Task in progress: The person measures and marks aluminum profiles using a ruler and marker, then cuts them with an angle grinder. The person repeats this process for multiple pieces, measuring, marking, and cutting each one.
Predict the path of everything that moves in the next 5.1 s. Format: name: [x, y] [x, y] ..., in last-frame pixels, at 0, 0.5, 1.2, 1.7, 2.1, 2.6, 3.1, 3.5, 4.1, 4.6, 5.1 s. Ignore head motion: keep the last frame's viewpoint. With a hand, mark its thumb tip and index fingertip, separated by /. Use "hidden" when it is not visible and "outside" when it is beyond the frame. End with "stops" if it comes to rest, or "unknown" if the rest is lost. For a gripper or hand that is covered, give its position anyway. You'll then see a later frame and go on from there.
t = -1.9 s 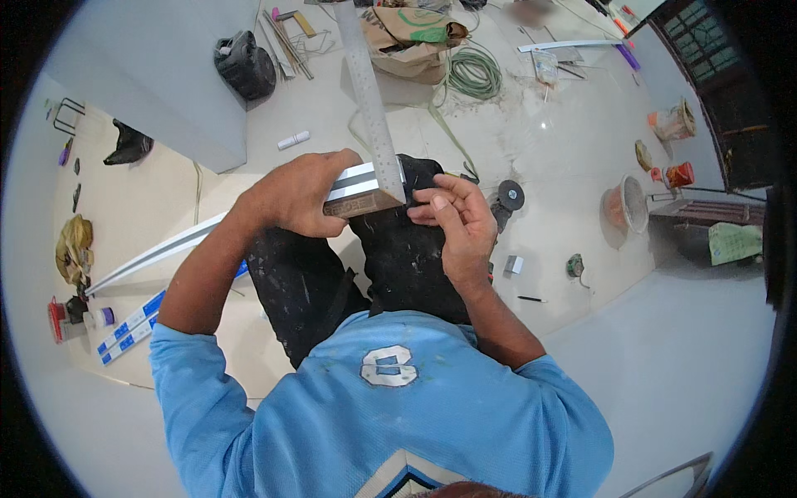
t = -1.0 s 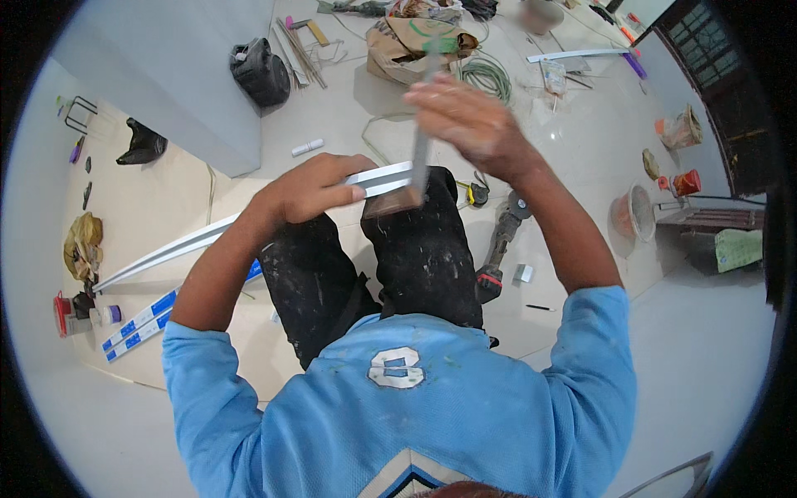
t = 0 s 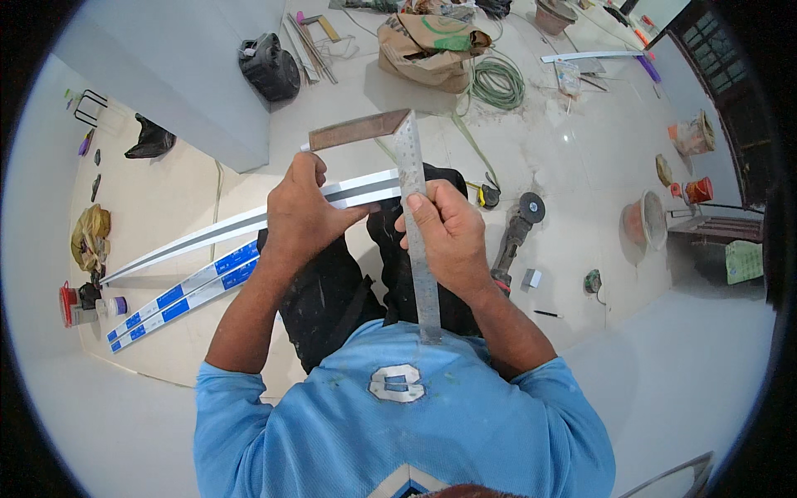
long white aluminum profile with blue labels: [237, 224] [242, 214] [245, 212] [251, 213] [252, 212] [254, 213] [253, 215] [242, 221] [247, 220] [257, 214] [254, 215]
metal try square with brown handle: [412, 187] [406, 200] [415, 200] [420, 202] [424, 204] [430, 204] stops
black marker with white cap: [548, 314] [548, 314] [548, 314] [548, 314] [548, 314] [548, 314] [548, 314] [548, 314] [548, 314] [549, 317] [530, 316]
left hand: [367, 210]/[320, 168] [366, 189]/[321, 104] [356, 145]/[354, 153] [366, 148]/[360, 153] [370, 150]/[364, 151] [373, 147]/[368, 149] [370, 148]/[364, 151] [371, 147]/[362, 145] [373, 147]/[368, 146] stops
right hand: [412, 198]/[406, 206] [405, 201]/[401, 212] [416, 207]/[411, 207] [426, 197]/[419, 206] [476, 182]/[466, 189] [539, 290]/[539, 294] [533, 298]/[536, 298] [530, 295]/[539, 290] [536, 299]/[545, 296] [531, 308]/[534, 308] [539, 319]/[541, 322]

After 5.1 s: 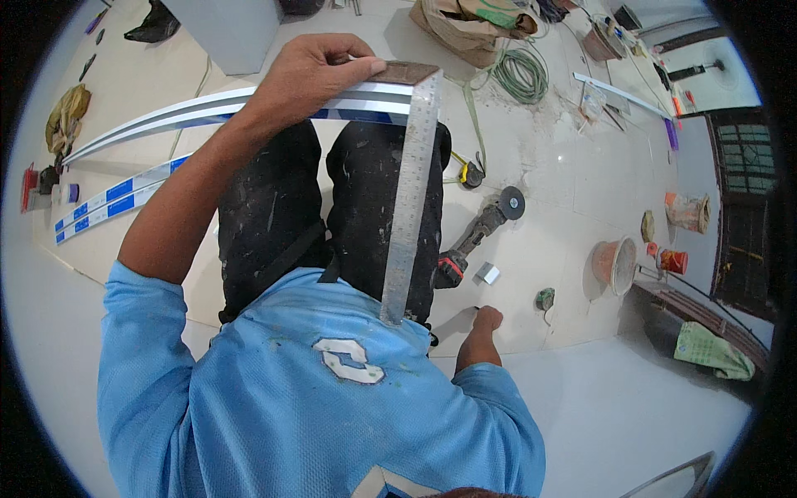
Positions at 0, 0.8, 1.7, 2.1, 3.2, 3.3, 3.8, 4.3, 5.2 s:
metal try square with brown handle: [416, 157] [418, 157] [420, 156] [420, 156] [423, 156] [423, 156] [422, 156] [421, 157] [418, 139]
black marker with white cap: [479, 310] [502, 301] [507, 156] [521, 152] [473, 142] [472, 142] [474, 160] [476, 169] [443, 163]
left hand: [377, 72]/[371, 70] [377, 70]/[368, 72] [382, 68]/[374, 72] [381, 69]/[370, 73] [382, 70]/[373, 74] [382, 70]/[373, 74] [381, 70]/[373, 72] [381, 70]/[373, 72] [370, 47]/[369, 52]
right hand: [479, 314]/[480, 317] [496, 297]/[504, 305] [494, 141]/[496, 132] [514, 131]/[527, 109] [457, 128]/[463, 108] [459, 127]/[464, 109] [457, 137]/[461, 121] [457, 143]/[461, 126] [412, 159]/[414, 172]

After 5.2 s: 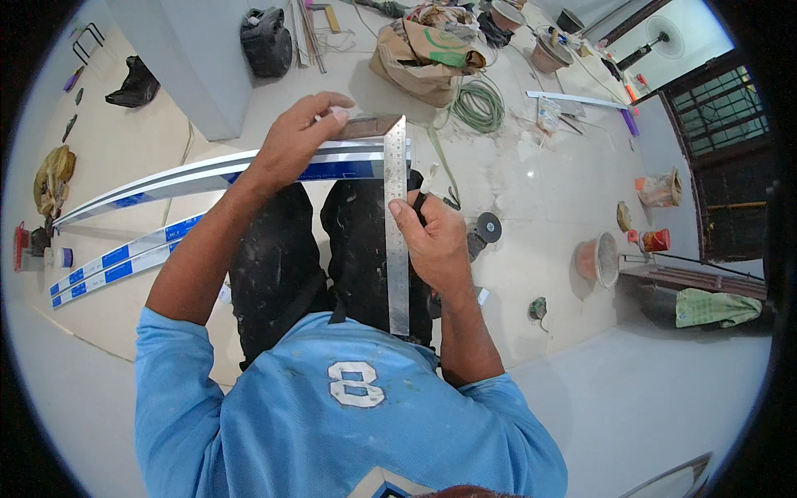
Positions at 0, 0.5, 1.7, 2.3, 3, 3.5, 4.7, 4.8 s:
long white aluminum profile with blue labels: [215, 173] [200, 170] [205, 173] [200, 176] [198, 177] [197, 178] stops
metal try square with brown handle: [396, 187] [394, 178] [397, 202] [395, 205] [398, 206] stops
black marker with white cap: [418, 203] [419, 192] [484, 209] [498, 197] [470, 181] [445, 178] [441, 186] [441, 186]
left hand: [347, 113]/[345, 116] [346, 101]/[346, 108] [366, 147]/[352, 147] [364, 145]/[356, 144] stops
right hand: [394, 204]/[397, 215] [393, 194]/[395, 203] [458, 197]/[456, 198] [472, 180]/[474, 171] [445, 168]/[449, 157] [423, 171]/[429, 154] [420, 178]/[425, 163] [419, 178]/[425, 162]

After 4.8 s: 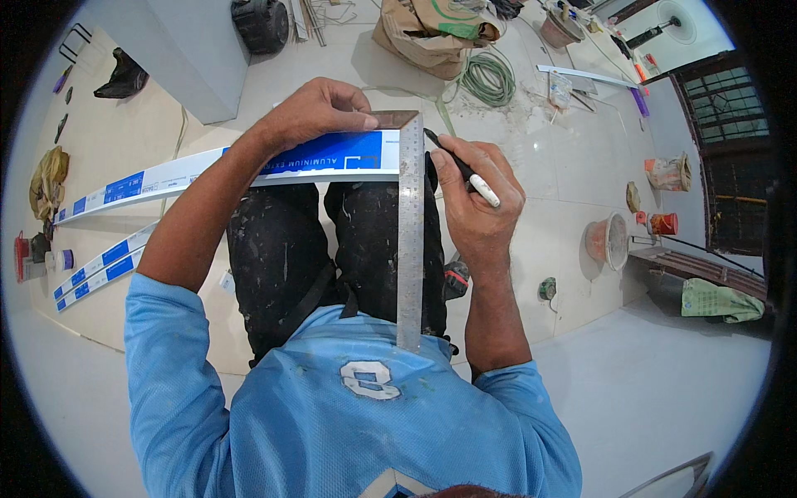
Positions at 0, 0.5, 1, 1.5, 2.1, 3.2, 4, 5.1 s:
long white aluminum profile with blue labels: [188, 173] [188, 167] [187, 168] [187, 167] [180, 165] [177, 152] [178, 153] [194, 162]
metal try square with brown handle: [411, 192] [410, 185] [412, 186] [446, 174] [497, 146] [423, 161] [427, 160] [521, 278]
black marker with white cap: [463, 168] [464, 177] [456, 240] [464, 201] [507, 207] [441, 220] [445, 219] hidden
left hand: [375, 125]/[367, 123] [374, 121]/[366, 119] [373, 122]/[364, 119] [364, 111]/[357, 100] [339, 159]/[344, 105] [357, 99]/[336, 116] [358, 97]/[334, 117] [325, 178]/[339, 131]
right hand: [439, 158]/[445, 141] [438, 167]/[444, 154] [433, 220]/[442, 208] [436, 201]/[435, 209] [476, 198]/[472, 199] [417, 208]/[418, 196] [421, 205]/[416, 196] [520, 280]/[518, 281]

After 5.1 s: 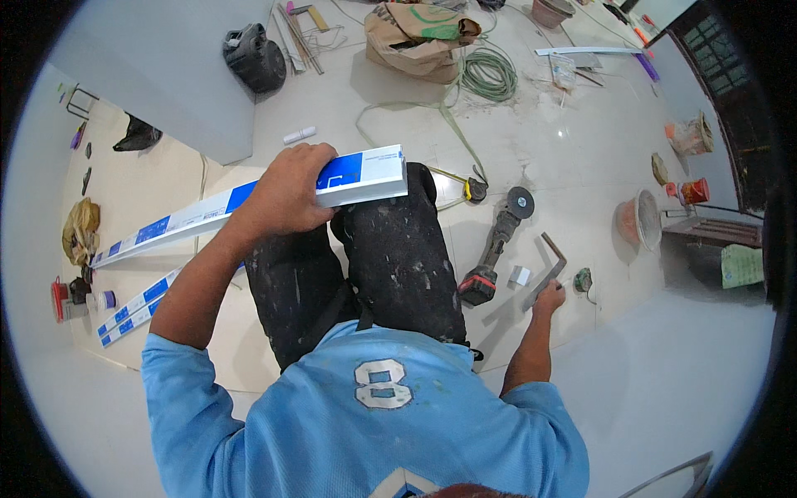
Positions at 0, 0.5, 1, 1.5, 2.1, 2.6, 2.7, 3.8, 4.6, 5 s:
long white aluminum profile with blue labels: [205, 213] [192, 221] [220, 205] [238, 196] [246, 191] stops
cordless angle grinder: [499, 239] [499, 239] [524, 225] [512, 171] [498, 243] [488, 246] [487, 247] [480, 243] [479, 237] [478, 236]
left hand: [326, 210]/[332, 163] [322, 217]/[325, 168] [337, 204]/[337, 164] [365, 188]/[361, 149] [375, 173]/[363, 140] stops
right hand: [552, 278]/[550, 279] [526, 300]/[529, 300] [480, 246]/[496, 254] [497, 243]/[506, 239] [493, 277]/[520, 256] [490, 275]/[518, 253] [489, 274]/[517, 254] [488, 269]/[515, 250] stops

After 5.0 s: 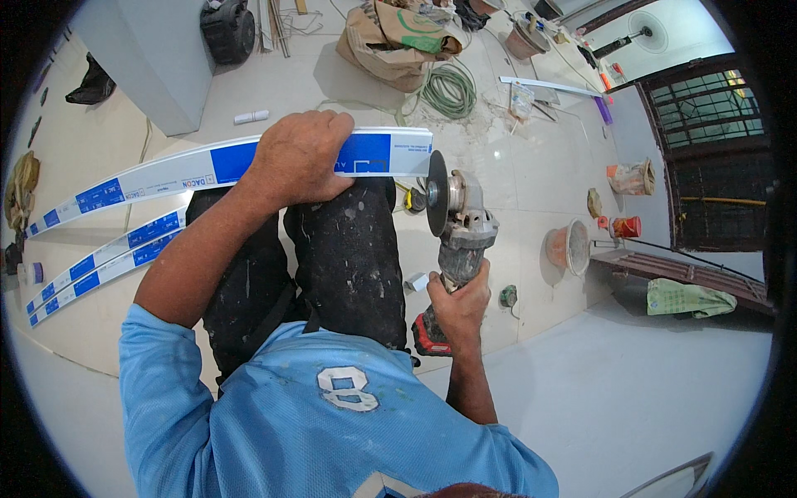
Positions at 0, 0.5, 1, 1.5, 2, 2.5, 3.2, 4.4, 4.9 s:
left hand: [336, 174]/[338, 135] [336, 174]/[337, 136] [339, 174]/[337, 136] [343, 176]/[338, 136] [344, 177]/[338, 136] [344, 176]/[337, 137] [344, 176]/[339, 137] [357, 181]/[341, 149] [357, 181]/[341, 149]

